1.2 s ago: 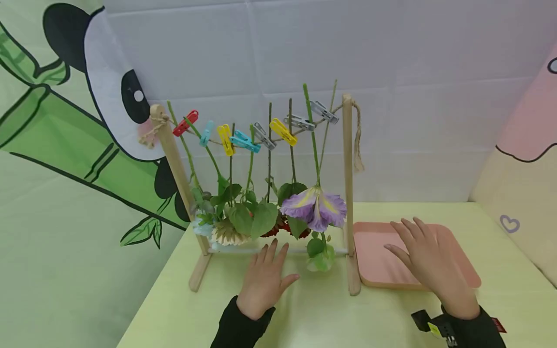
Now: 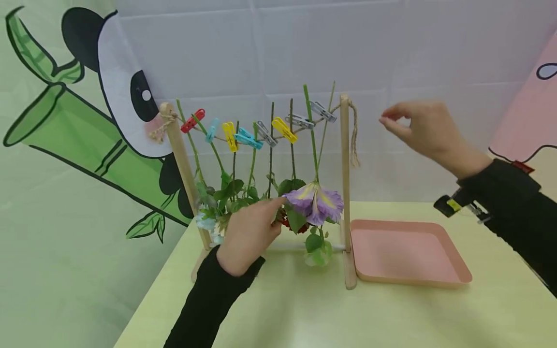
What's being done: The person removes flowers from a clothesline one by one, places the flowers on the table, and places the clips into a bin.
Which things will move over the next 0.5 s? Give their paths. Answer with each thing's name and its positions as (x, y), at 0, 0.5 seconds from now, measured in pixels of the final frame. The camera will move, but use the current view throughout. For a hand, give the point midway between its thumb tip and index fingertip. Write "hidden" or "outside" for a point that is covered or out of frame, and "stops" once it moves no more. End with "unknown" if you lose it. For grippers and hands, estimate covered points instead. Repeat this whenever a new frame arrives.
left hand: (276, 210) (315, 164)
right hand: (373, 120) (311, 90)

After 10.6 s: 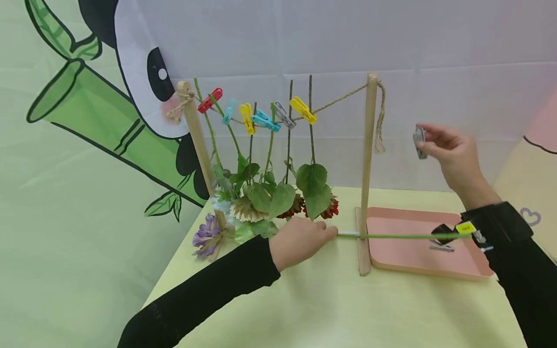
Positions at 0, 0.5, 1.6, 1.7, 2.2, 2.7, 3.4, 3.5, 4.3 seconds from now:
pale green flower: (274, 231) (238, 234) (224, 233) (224, 233) (223, 233) (224, 227) stops
gray clothespin: (419, 142) (423, 226) (434, 256) (435, 257) (437, 259) (442, 260) stops
left hand: (317, 236) (279, 254) (260, 238) stops
right hand: (406, 136) (408, 228) (424, 261) (426, 261) (428, 260) (425, 245) (368, 172) (357, 155) (295, 78)

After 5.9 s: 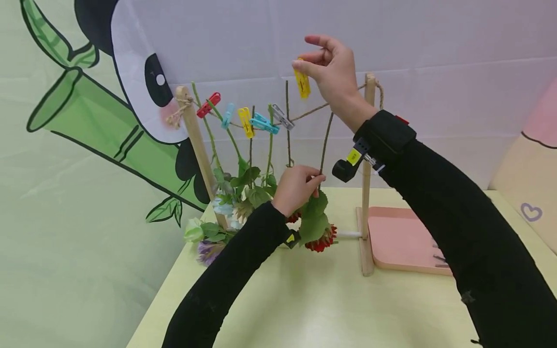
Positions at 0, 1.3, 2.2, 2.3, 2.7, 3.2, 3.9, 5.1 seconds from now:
red flower with broad leaves: (316, 208) (215, 227) (221, 234) (220, 236) (221, 239) (223, 251) (231, 256) (231, 256)
yellow clothespin: (302, 79) (432, 241) (414, 243) (412, 243) (406, 253) (412, 253) stops
left hand: (315, 185) (247, 236) (252, 241) (251, 241) (252, 240) (255, 245) (269, 246) (281, 154)
right hand: (292, 54) (406, 241) (396, 244) (395, 245) (393, 247) (393, 247) (384, 228) (281, 89)

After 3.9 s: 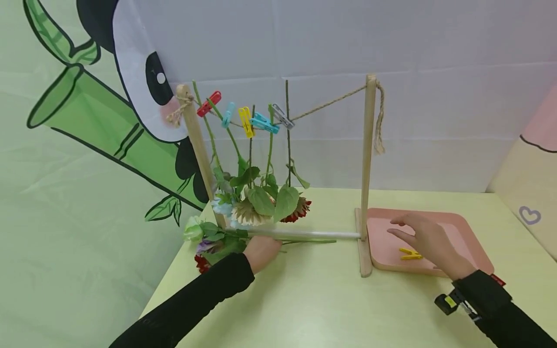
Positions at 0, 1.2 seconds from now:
left hand: (267, 245) (280, 154)
right hand: (382, 229) (281, 89)

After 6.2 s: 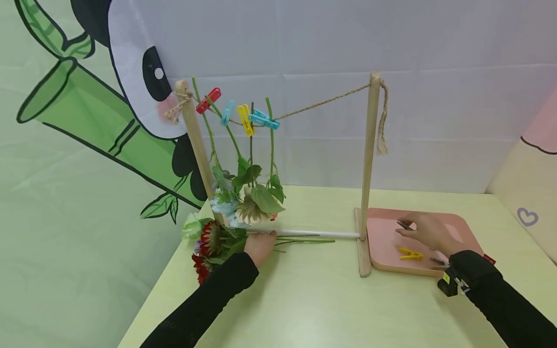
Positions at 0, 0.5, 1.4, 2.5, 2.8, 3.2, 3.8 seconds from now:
red flower with dark stem: (227, 240) (230, 240) (231, 241) (230, 253) stops
gray clothespin: (405, 226) (403, 229) (410, 238) (410, 244) hidden hidden hidden
left hand: (263, 235) (264, 236) (268, 245) (278, 244) (276, 245) (283, 225) (266, 160)
right hand: (388, 228) (386, 232) (396, 241) (391, 230) (367, 221) (314, 195) (254, 103)

